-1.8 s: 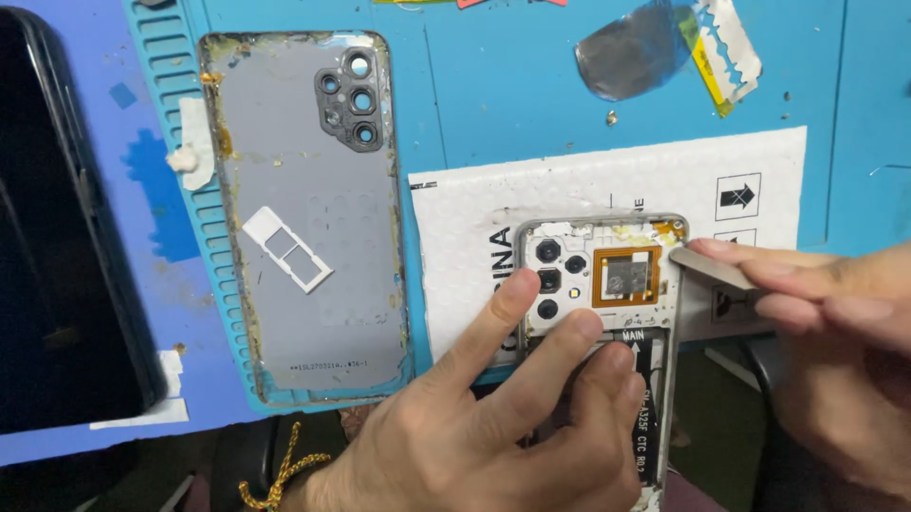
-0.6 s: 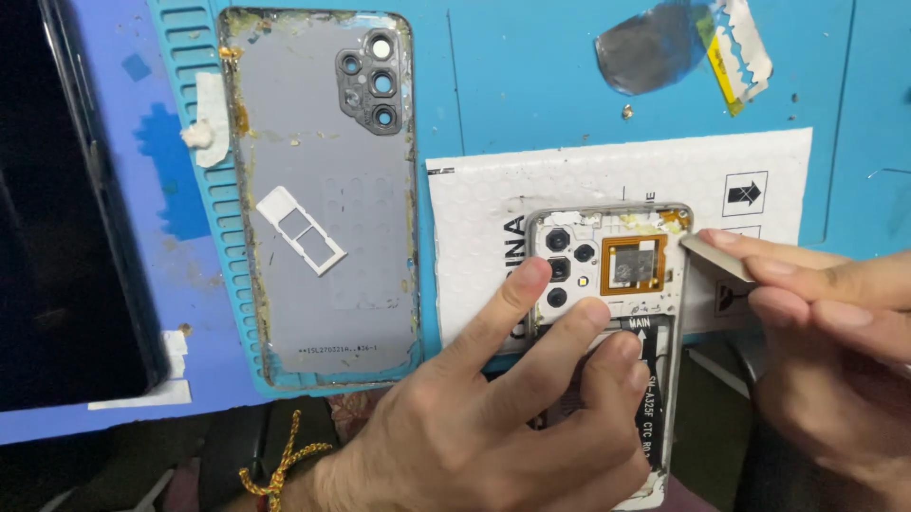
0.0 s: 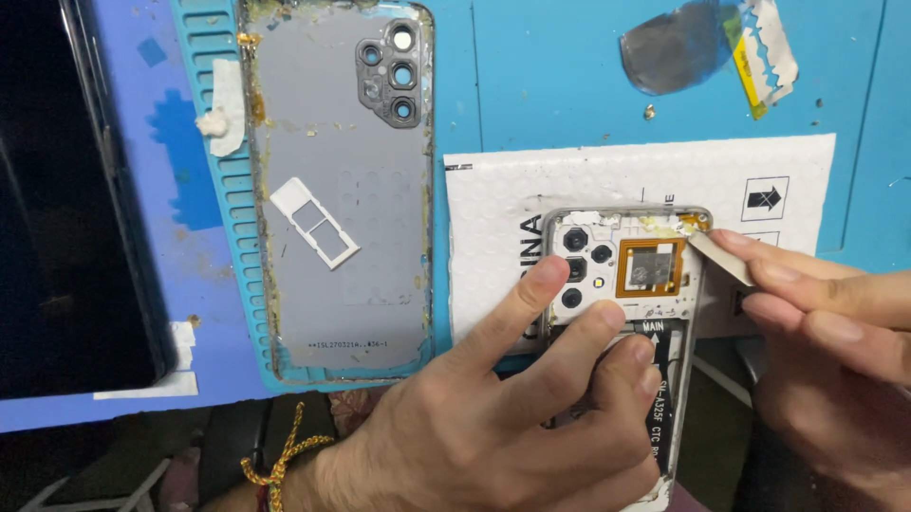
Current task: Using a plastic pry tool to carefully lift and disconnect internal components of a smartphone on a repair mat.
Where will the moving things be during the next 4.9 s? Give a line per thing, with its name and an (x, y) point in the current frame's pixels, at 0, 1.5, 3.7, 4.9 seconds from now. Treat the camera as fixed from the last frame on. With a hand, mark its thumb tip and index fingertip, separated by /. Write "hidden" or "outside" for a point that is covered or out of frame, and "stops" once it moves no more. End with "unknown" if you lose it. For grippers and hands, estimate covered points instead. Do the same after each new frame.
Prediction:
metal pry tool: (735, 266) (772, 259) hidden (893, 200)
left hand: (648, 385)/(637, 390) (651, 383)/(636, 390) (643, 403)/(632, 398) (634, 403)/(622, 412)
right hand: (762, 330)/(815, 321) (804, 312)/(852, 344) unknown

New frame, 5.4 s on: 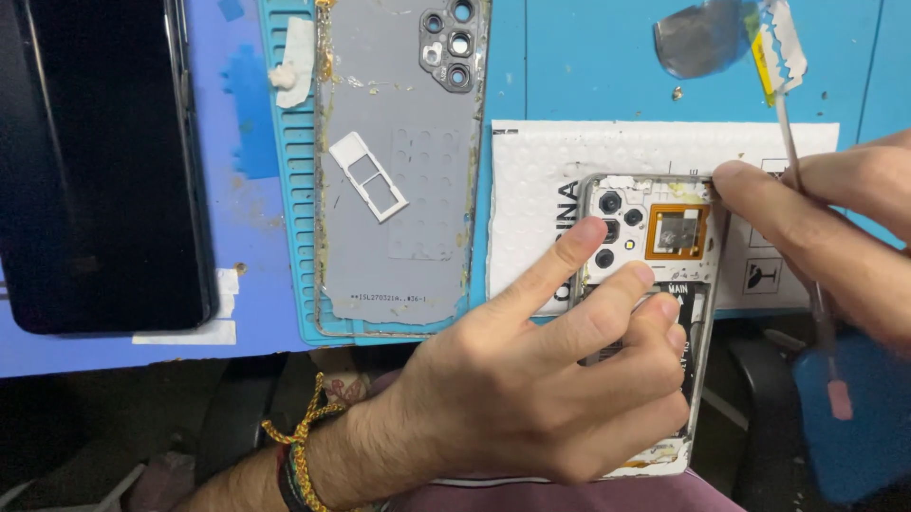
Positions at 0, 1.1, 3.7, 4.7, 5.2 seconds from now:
metal pry tool: (804, 228) (831, 242) hidden (859, 231) (806, 230)
left hand: (675, 332)/(652, 354) (677, 333)/(657, 353) (681, 340)/(670, 340) (662, 331)/(650, 340) (673, 325)/(657, 334)
right hand: (775, 278)/(728, 167) (765, 226)/(788, 264) unknown

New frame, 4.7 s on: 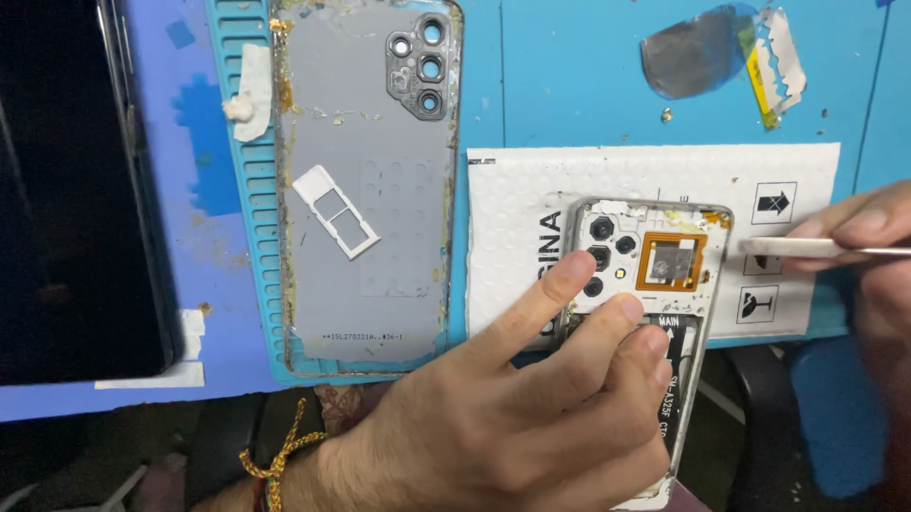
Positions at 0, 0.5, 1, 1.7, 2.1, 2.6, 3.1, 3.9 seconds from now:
metal pry tool: (861, 253) (806, 251) (798, 246) (891, 246) (842, 358) (787, 344) (786, 330) hidden
left hand: (654, 380)/(642, 386) (666, 369)/(650, 378) (660, 369)/(644, 388) (651, 397)/(642, 395) (653, 412)/(643, 406) (658, 402)/(642, 404) (656, 422)/(646, 409) (653, 385)/(639, 402)
right hand: (883, 259)/(848, 233) (851, 246)/(811, 246) (824, 257)/(801, 246) (891, 219)/(843, 212) (827, 283)/(718, 201) (777, 229)/(729, 190) (762, 235)/(728, 203) outside

